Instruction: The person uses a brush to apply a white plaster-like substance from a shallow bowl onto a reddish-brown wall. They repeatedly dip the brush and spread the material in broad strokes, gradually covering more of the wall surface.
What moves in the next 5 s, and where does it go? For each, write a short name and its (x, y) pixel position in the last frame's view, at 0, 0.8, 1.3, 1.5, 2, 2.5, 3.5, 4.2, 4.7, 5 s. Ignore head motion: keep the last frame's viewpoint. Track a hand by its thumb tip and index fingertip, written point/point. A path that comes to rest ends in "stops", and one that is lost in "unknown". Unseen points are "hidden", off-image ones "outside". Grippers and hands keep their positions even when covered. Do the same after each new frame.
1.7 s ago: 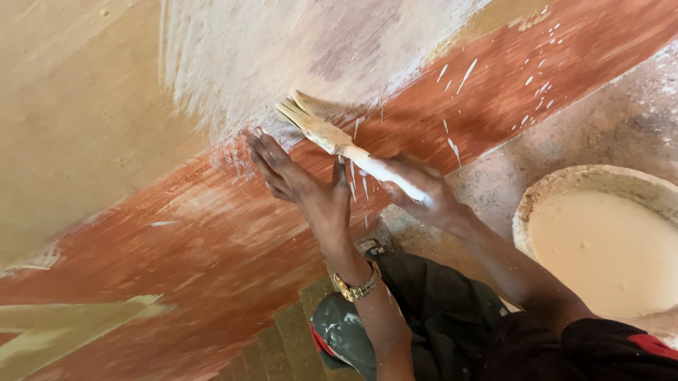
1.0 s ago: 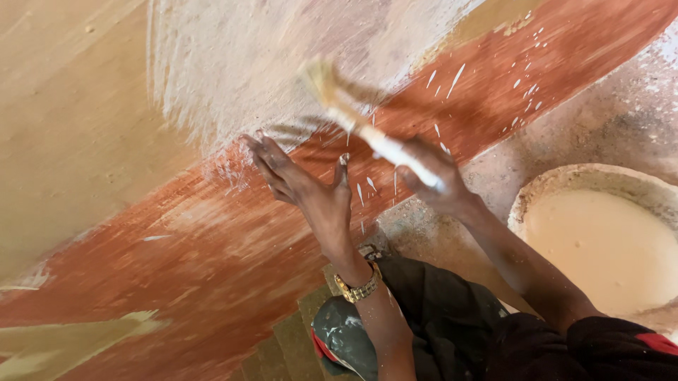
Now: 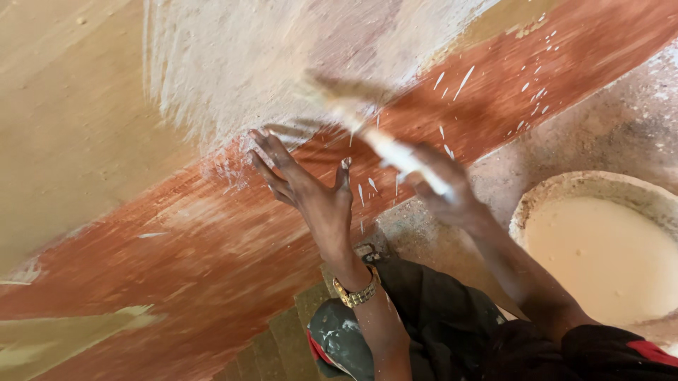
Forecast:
white-handled paintbrush: (369, 134) (376, 114) (340, 142) (345, 136) (367, 119) (460, 69) (381, 150) (382, 141) (370, 131) (390, 119)
left hand: (348, 165)/(267, 136) (344, 159)/(250, 150) (339, 158)/(243, 157) (332, 160)/(240, 159) (337, 166)/(250, 148) (337, 168)/(255, 147) (333, 164)/(262, 142) (342, 162)/(266, 142) (342, 163)/(263, 146) (340, 163)/(259, 147)
right hand: (411, 176)/(406, 147) (404, 164)/(413, 138) (371, 181)/(370, 157) (376, 181)/(377, 152) (392, 166)/(395, 137) (462, 125)/(469, 95) (417, 188)/(417, 166) (416, 179)/(417, 158) (399, 174)/(405, 150) (425, 159)/(425, 139)

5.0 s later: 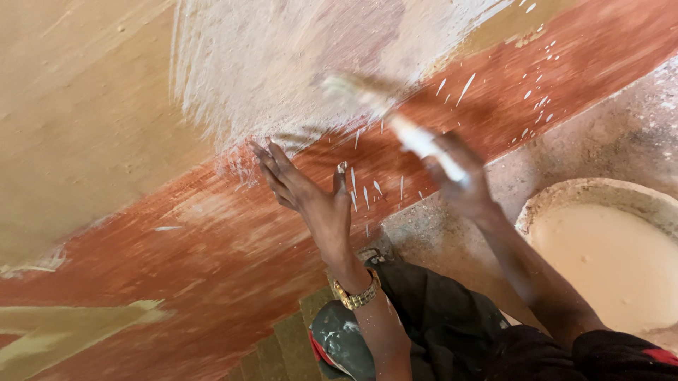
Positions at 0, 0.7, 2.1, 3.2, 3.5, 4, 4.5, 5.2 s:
white-handled paintbrush: (392, 120) (358, 147) (424, 102) (442, 71) (402, 92) (469, 65) (346, 149) (337, 131)
left hand: (345, 160)/(269, 143) (346, 161)/(267, 140) (376, 164)/(312, 122) (343, 156)/(284, 109) (342, 156)/(282, 113) (335, 158)/(274, 113) (318, 163)/(246, 127) (301, 161)/(225, 136)
right hand: (425, 157)/(425, 138) (393, 183)/(393, 160) (447, 148)/(451, 116) (471, 120)/(472, 85) (424, 139)/(426, 109) (481, 111)/(489, 74) (377, 182)/(374, 159) (368, 176)/(369, 147)

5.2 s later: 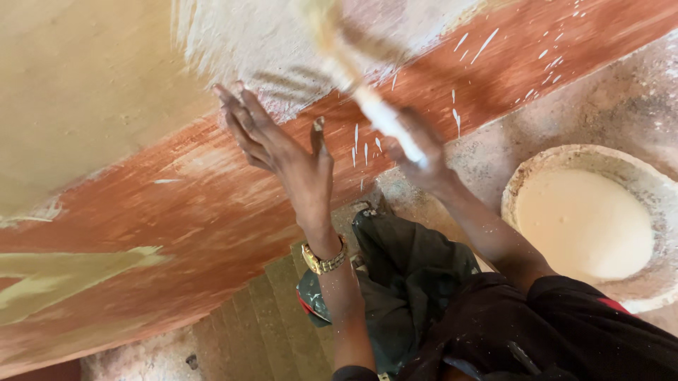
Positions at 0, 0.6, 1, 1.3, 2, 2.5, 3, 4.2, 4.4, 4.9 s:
white-handled paintbrush: (358, 90) (425, 53) (430, 49) (461, 27) (491, 34) (370, 83) (401, 67) (443, 38) (453, 38) (435, 43)
left hand: (316, 119)/(242, 92) (339, 124)/(260, 86) (338, 128)/(263, 85) (346, 123)/(270, 79) (353, 120)/(271, 80) (328, 127)/(265, 88) (329, 122)/(272, 66) (305, 138)/(258, 73) (306, 137)/(258, 73) (328, 126)/(273, 71)
right hand: (386, 139)/(393, 111) (430, 104)/(445, 69) (442, 100)/(456, 67) (457, 73)/(475, 34) (491, 75)/(508, 38) (405, 123)/(407, 98) (418, 119)/(434, 87) (466, 92)/(456, 73) (460, 97)/(460, 74) (446, 95)/(442, 75)

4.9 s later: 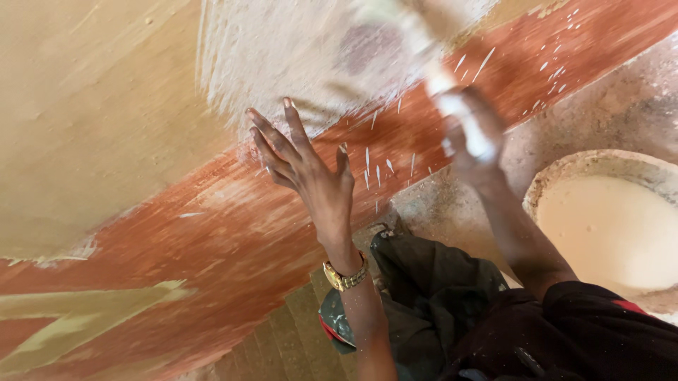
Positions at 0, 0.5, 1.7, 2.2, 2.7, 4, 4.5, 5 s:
white-handled paintbrush: (433, 70) (363, 137) (418, 94) (494, 61) (425, 112) (354, 137) (494, 46) (483, 55)
left hand: (340, 153)/(287, 108) (330, 157)/(268, 120) (349, 155)/(289, 106) (339, 159)/(296, 108) (330, 159)/(276, 111) (346, 151)/(282, 116) (361, 145)/(292, 108) (349, 148)/(271, 114)
right hand: (450, 115)/(444, 97) (396, 177)/(386, 161) (431, 138)/(430, 127) (490, 108)/(492, 89) (451, 148)/(444, 143) (385, 172)/(376, 160) (488, 102)/(486, 81) (493, 106)/(486, 87)

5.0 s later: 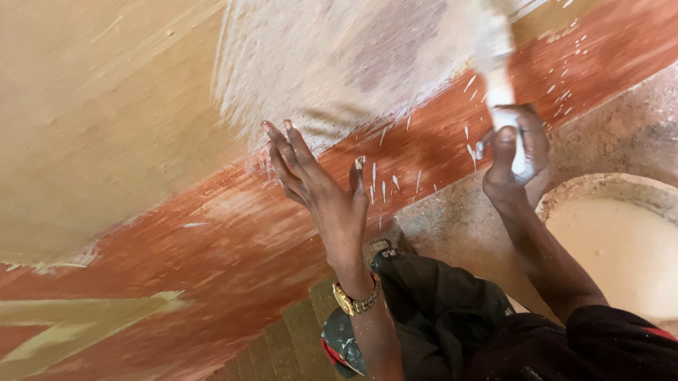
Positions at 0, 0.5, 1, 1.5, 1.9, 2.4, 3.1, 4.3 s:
white-handled paintbrush: (497, 78) (397, 131) (429, 105) (484, 88) (427, 117) (386, 143) (426, 108) (424, 108)
left hand: (359, 166)/(284, 130) (352, 164)/(286, 125) (358, 161)/(293, 121) (359, 167)/(295, 123) (358, 167)/(298, 122) (358, 167)/(298, 122) (370, 158)/(310, 115) (357, 152)/(294, 124)
right hand: (506, 129)/(499, 110) (432, 166)/(423, 160) (443, 146)/(438, 141) (483, 139)/(481, 122) (450, 161)/(445, 153) (413, 175)/(407, 169) (441, 151)/(438, 143) (433, 153)/(429, 140)

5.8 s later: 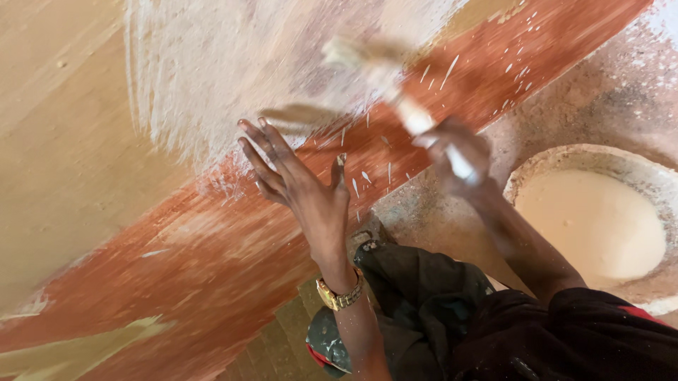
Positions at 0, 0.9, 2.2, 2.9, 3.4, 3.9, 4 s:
white-handled paintbrush: (404, 106) (446, 61) (443, 76) (449, 78) (412, 104) (362, 164) (389, 121)
left hand: (341, 161)/(262, 129) (333, 164)/(247, 134) (316, 177)/(235, 145) (323, 172)/(247, 136) (328, 169)/(251, 135) stops
right hand: (436, 146)/(423, 140) (457, 109)/(450, 91) (458, 120)/(450, 107) (458, 130)/(451, 117) (439, 153)/(428, 144) (395, 195)/(389, 190) (420, 162)/(413, 160)

